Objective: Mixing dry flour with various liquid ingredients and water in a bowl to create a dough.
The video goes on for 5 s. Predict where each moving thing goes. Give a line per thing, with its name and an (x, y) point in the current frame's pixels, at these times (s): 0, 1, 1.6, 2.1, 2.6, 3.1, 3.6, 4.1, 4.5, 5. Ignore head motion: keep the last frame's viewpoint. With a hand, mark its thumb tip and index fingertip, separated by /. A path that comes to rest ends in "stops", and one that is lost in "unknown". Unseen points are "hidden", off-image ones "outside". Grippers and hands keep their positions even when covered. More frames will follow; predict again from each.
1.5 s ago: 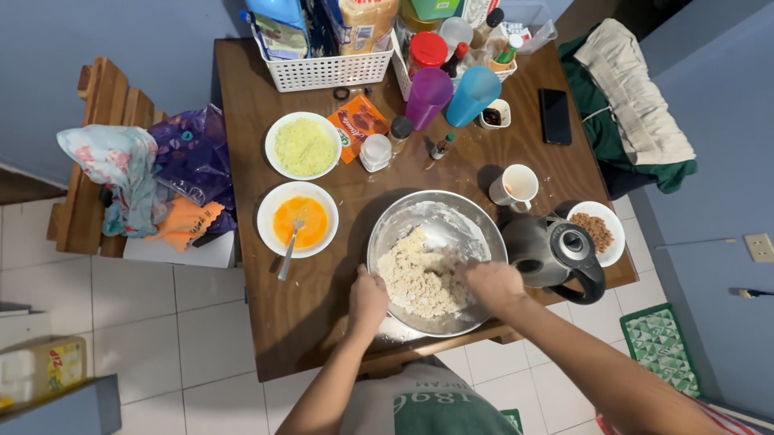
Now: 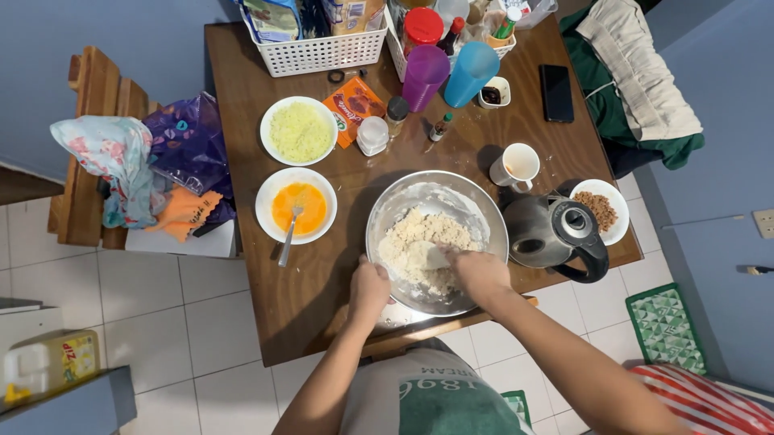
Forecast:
white plastic mixing spoon: (438, 256) (479, 232) (440, 241) (434, 247) (457, 256) (439, 260) (446, 263) (446, 279) (439, 272) (431, 288)
left hand: (381, 265)/(374, 259) (393, 281)/(383, 255) (387, 275)/(380, 248) (386, 272)/(383, 251) (381, 269)/(378, 250) (378, 266)/(379, 250) (380, 263)/(368, 244) (379, 262)/(373, 248) stops
right hand: (463, 265)/(446, 250) (491, 221)/(496, 237) (464, 281)/(441, 242) (458, 279)/(434, 246) (475, 265)/(464, 241) (446, 260)/(452, 264) (462, 279)/(451, 244) (465, 297)/(445, 278) (438, 292)/(432, 263) (446, 304)/(440, 300)

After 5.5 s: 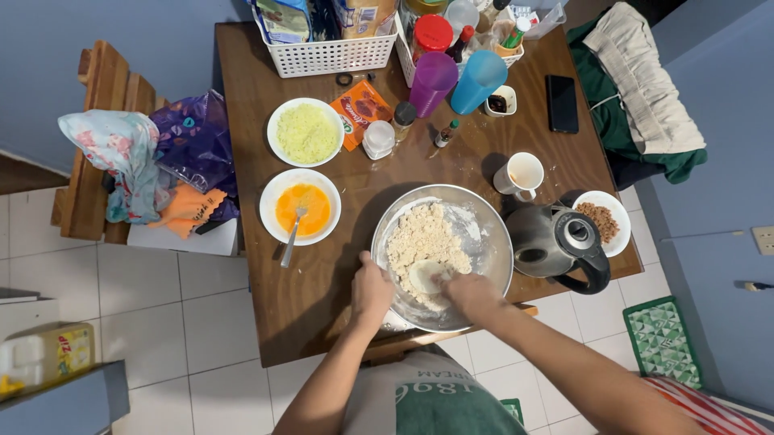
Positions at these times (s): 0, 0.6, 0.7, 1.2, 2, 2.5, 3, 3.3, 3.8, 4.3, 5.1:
white plastic mixing spoon: (432, 278) (424, 264) (439, 251) (428, 258) (453, 235) (412, 258) (493, 280) (467, 236) (426, 279) (426, 279) (427, 268)
left hand: (383, 272)/(370, 260) (379, 270)/(365, 257) (381, 270)/(366, 255) (384, 267)/(372, 258) (390, 285)/(378, 282) (381, 267)/(367, 245) (384, 251)/(365, 233) (374, 262)/(364, 240) (373, 257)/(369, 247) (372, 258)/(367, 249) (372, 273)/(363, 267)
right hand: (455, 293)/(435, 277) (439, 279)/(431, 271) (444, 261)/(444, 265) (429, 280)/(434, 279) (455, 251)/(452, 237) (416, 273)/(419, 281) (496, 281)/(493, 293) (475, 239)/(475, 243) (455, 300)/(439, 275) (435, 292)/(440, 286) (441, 288)/(434, 268)

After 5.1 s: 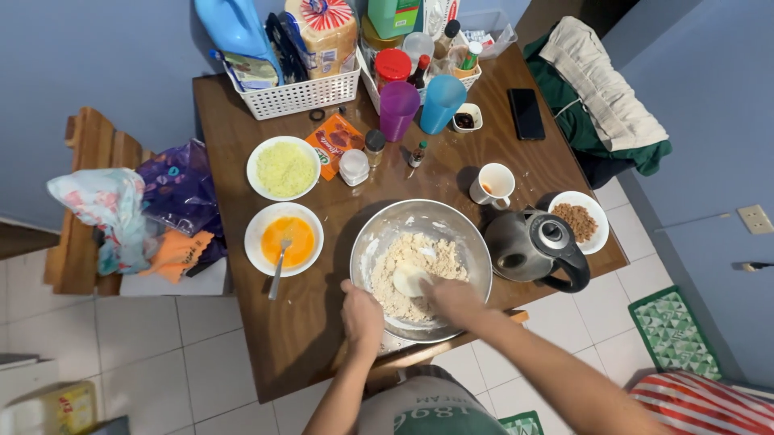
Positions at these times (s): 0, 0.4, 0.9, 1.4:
white plastic mixing spoon: (416, 282) (422, 284) (423, 265) (405, 275)
left hand: (363, 293)/(353, 287) (362, 280)/(356, 270) (363, 279)/(358, 271) (360, 273)/(355, 267)
right hand: (432, 299)/(423, 281) (437, 298)/(420, 277) (437, 285)/(432, 280) (420, 288)/(416, 282)

